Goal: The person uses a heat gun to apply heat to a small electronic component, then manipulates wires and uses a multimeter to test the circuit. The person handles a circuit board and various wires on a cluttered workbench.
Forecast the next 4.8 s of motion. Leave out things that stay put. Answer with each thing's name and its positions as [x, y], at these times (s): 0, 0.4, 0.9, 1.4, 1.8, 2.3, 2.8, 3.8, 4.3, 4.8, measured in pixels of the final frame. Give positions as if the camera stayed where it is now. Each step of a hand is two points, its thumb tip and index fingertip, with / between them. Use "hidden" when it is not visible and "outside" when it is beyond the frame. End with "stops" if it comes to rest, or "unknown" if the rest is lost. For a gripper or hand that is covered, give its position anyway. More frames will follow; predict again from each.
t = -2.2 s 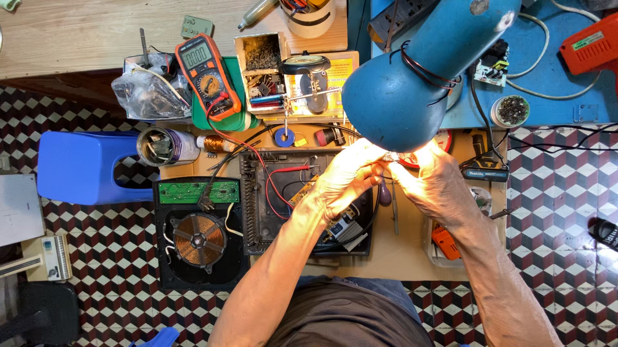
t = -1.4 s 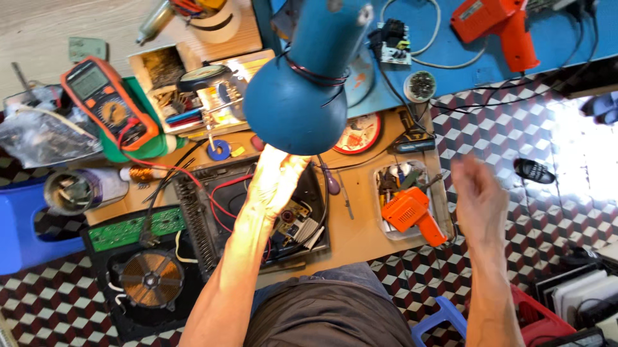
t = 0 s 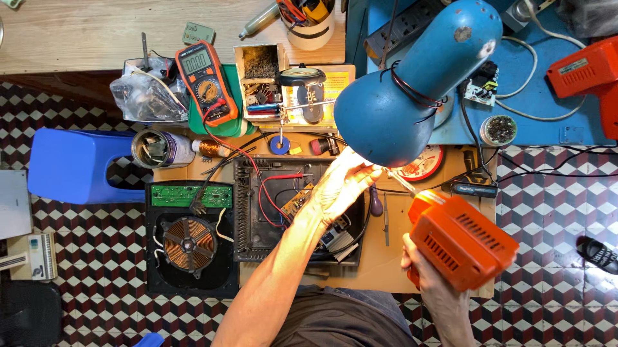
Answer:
orange soldering gun: [458, 242] [436, 210] [435, 205] [447, 235] [452, 232] [444, 229] [440, 219] stops
small white electronic component: [377, 167] [370, 163] [363, 159] [356, 154] [355, 147] [359, 150] stops
left hand: [362, 155]/[365, 148] [346, 148]/[351, 140] [358, 143]/[361, 135] [343, 154]/[347, 143] [341, 145]/[346, 136] [347, 148]/[354, 137] [345, 148]/[350, 139] [343, 149]/[346, 140] [346, 151]/[350, 142] [347, 152]/[349, 142]
right hand: [406, 252]/[404, 239] [396, 216]/[395, 220] [395, 212]/[398, 209] [397, 240]/[393, 236] [398, 245]/[395, 229] [395, 243]/[390, 230] [395, 227]/[397, 210] [389, 221]/[390, 206] [389, 222]/[388, 207] [391, 223]/[393, 207]

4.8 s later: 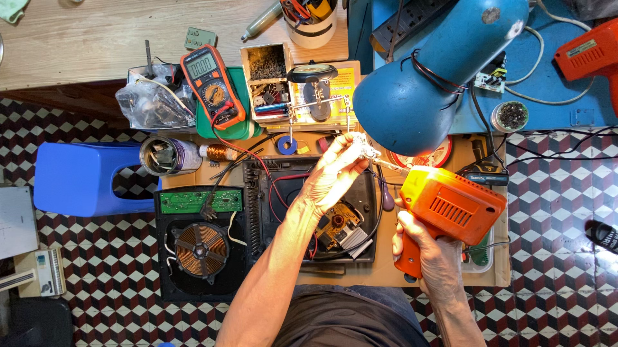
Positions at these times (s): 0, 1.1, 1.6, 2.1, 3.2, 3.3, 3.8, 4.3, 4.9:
orange soldering gun: [448, 208] [454, 206] [451, 209] [582, 194] [574, 161] [573, 160] [580, 162] [581, 161] [561, 156]
small white electronic component: [365, 147] [366, 149] [366, 151] [356, 158] [377, 168] [377, 168] [374, 168] stops
left hand: [354, 149]/[356, 138] [356, 149]/[360, 139] [358, 149]/[362, 140] [344, 157]/[350, 149] [367, 162]/[369, 159] [366, 163]/[369, 159] [363, 163]/[367, 160] stops
right hand: [404, 217]/[404, 202] [412, 219]/[405, 204] [407, 218]/[406, 204] [527, 185]/[530, 180] [529, 157]/[527, 157] [529, 158]/[527, 156] [531, 158]/[530, 155] [535, 157]/[533, 154] [518, 154]/[515, 150]

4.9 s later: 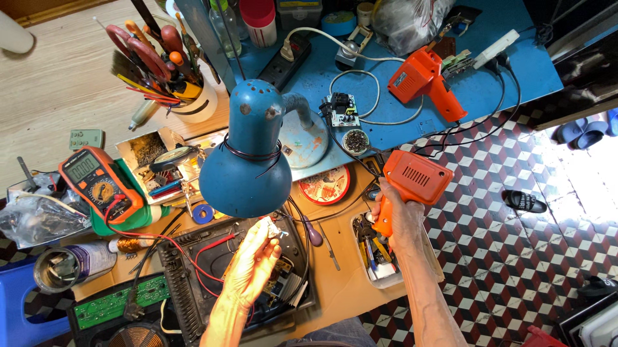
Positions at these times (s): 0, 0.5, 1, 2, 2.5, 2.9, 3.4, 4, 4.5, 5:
orange soldering gun: [413, 179] [416, 177] [417, 176] [416, 176] [417, 177] [421, 192] [356, 244] [347, 245] stops
small white electronic component: [275, 230] [275, 230] [274, 232] [272, 231] [273, 231] [264, 225] [262, 210] stops
left hand: [261, 230]/[267, 221] [262, 232]/[267, 221] [260, 233]/[266, 222] [259, 232]/[266, 220] [260, 232]/[266, 221] [253, 226]/[260, 215] [248, 216]/[250, 205] stops
right hand: [382, 186]/[383, 181] [383, 184]/[384, 180] [385, 182]/[385, 179] [384, 183]/[383, 180] [385, 183]/[383, 179] [392, 199]/[387, 190] [320, 263]/[323, 254] [314, 270]/[318, 261] [315, 269]/[315, 253] [313, 268]/[315, 256]

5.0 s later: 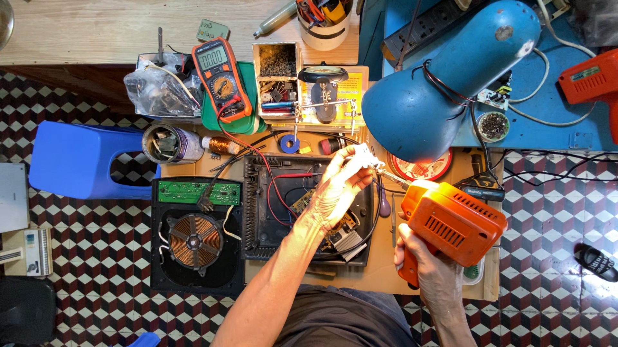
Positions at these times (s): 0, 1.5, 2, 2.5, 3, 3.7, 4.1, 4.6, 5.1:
orange soldering gun: [449, 225] [457, 228] [458, 228] [461, 228] [469, 225] stops
small white electronic component: [369, 159] [380, 160] [380, 162] [380, 162] [387, 161] stops
left hand: [357, 158]/[359, 151] [366, 159]/[369, 148] [368, 161]/[370, 151] [370, 158]/[373, 150] [372, 158]/[376, 152] [375, 158]/[375, 151] [375, 157]/[376, 147] [378, 156]/[378, 149] [380, 157]/[382, 147]
right hand: [405, 234]/[408, 224] [412, 234]/[414, 219] [414, 236]/[414, 221] [416, 234]/[419, 227] [423, 231]/[424, 219] stops

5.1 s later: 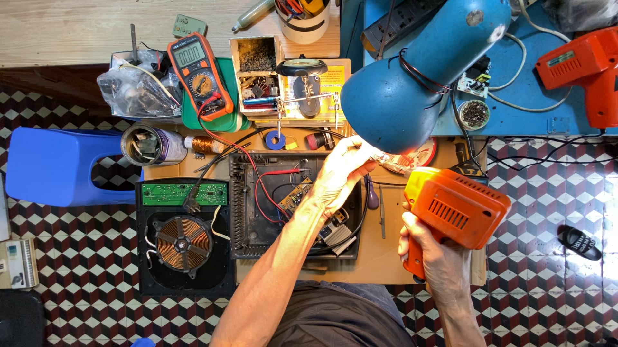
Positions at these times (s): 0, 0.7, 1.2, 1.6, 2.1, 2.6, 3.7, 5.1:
small white electronic component: [375, 154] [376, 154] [375, 153] [374, 154] [366, 144] [366, 143] [367, 147] [370, 151]
left hand: [366, 149]/[367, 139] [365, 150]/[365, 140] [365, 148]/[364, 141] [364, 147]/[364, 144] [355, 142]/[359, 135] [351, 139]/[356, 144] [352, 143]/[356, 132] [356, 145]/[358, 136]

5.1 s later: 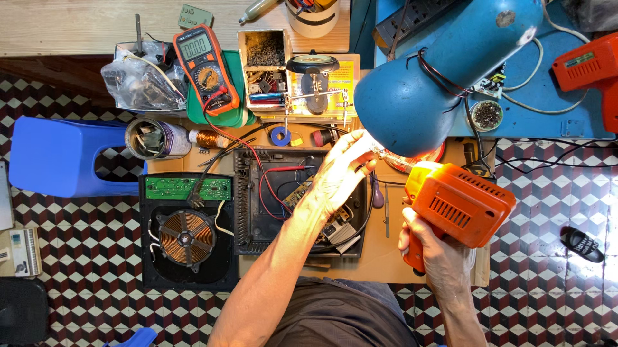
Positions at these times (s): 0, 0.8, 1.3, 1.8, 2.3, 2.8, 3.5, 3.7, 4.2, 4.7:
orange soldering gun: [455, 206] [459, 207] [469, 207] [463, 205] stops
left hand: [362, 142]/[364, 133] [359, 139]/[363, 141] [371, 158]/[375, 143] [367, 158]/[370, 137] [363, 154]/[371, 142] [371, 159]/[377, 139] [366, 155]/[377, 143] [359, 152]/[373, 142] [364, 154]/[376, 144] [368, 155]/[374, 153]

